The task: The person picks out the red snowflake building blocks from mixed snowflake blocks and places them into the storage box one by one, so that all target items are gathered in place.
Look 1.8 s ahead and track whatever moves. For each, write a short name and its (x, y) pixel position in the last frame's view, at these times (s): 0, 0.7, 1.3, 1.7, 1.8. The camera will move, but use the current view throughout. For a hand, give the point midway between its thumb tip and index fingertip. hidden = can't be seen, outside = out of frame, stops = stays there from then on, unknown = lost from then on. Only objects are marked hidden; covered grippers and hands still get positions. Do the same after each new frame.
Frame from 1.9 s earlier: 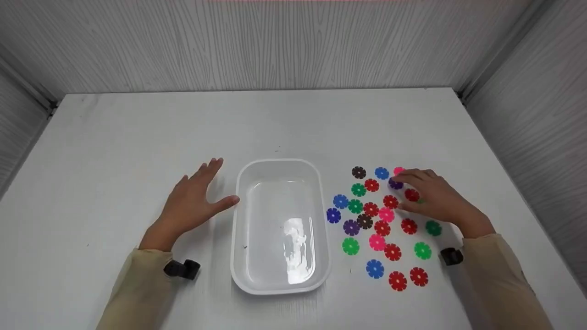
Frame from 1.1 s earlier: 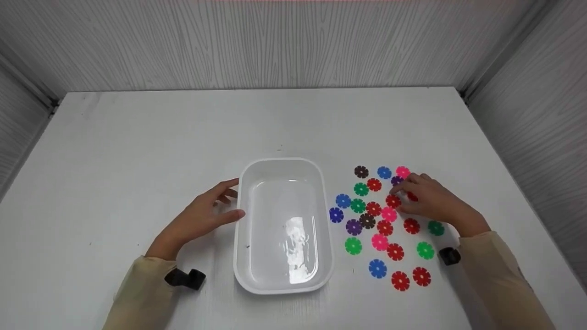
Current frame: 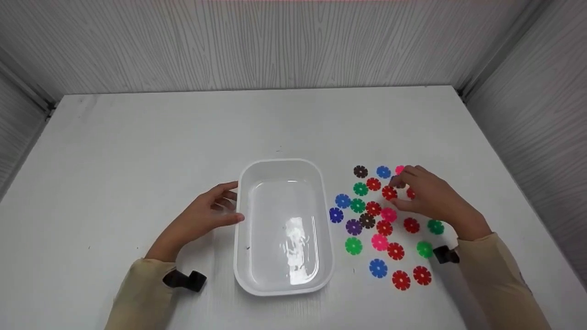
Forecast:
red snowflake block: (390, 192) (345, 197) (302, 224) (293, 241) (293, 241)
right hand: (388, 193) (345, 196) (301, 221) (307, 214) (316, 208)

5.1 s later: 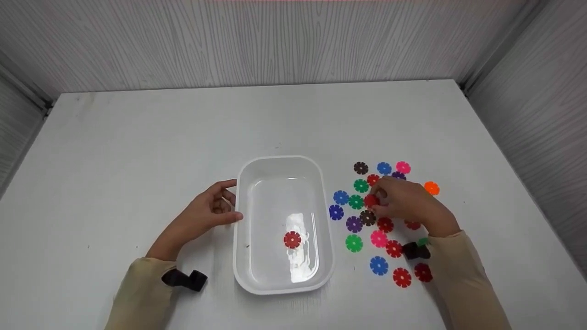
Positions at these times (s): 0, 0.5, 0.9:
red snowflake block: (371, 201) (365, 199) (347, 213)
right hand: (368, 201) (363, 201) (346, 214)

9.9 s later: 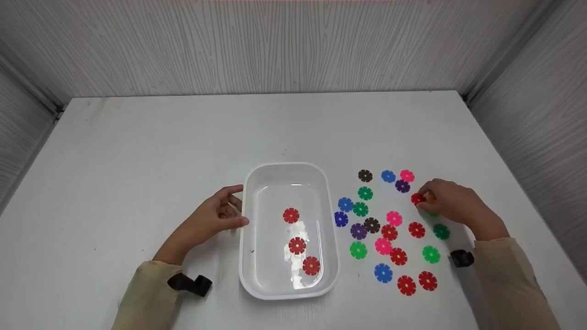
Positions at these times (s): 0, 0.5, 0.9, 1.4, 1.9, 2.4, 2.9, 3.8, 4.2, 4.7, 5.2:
red snowflake block: (417, 199) (405, 185) (376, 187) (347, 197) (326, 205) (310, 224) stops
right hand: (415, 198) (404, 186) (375, 187) (345, 197) (323, 204) (315, 206) (339, 205) (383, 228) (389, 230) stops

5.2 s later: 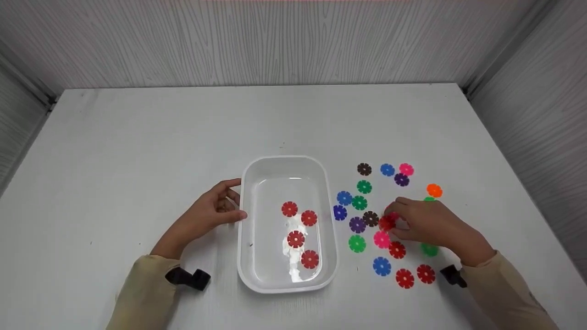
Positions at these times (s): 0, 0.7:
red snowflake block: (386, 223) (349, 211)
right hand: (387, 224) (348, 212)

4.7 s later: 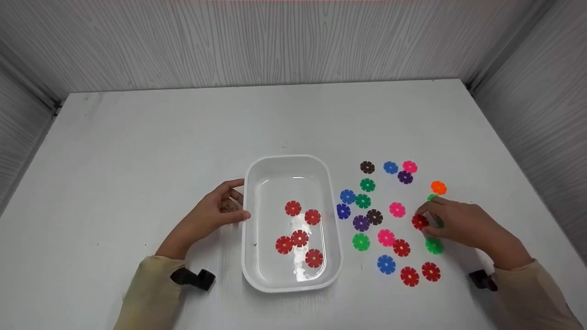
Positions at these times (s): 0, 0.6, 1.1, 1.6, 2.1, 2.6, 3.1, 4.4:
red snowflake block: (420, 222) (408, 209) (365, 196) (324, 217) (301, 240) (287, 260) stops
right hand: (416, 223) (407, 210) (363, 197) (322, 216) (301, 240) (287, 244) (310, 235) (398, 245)

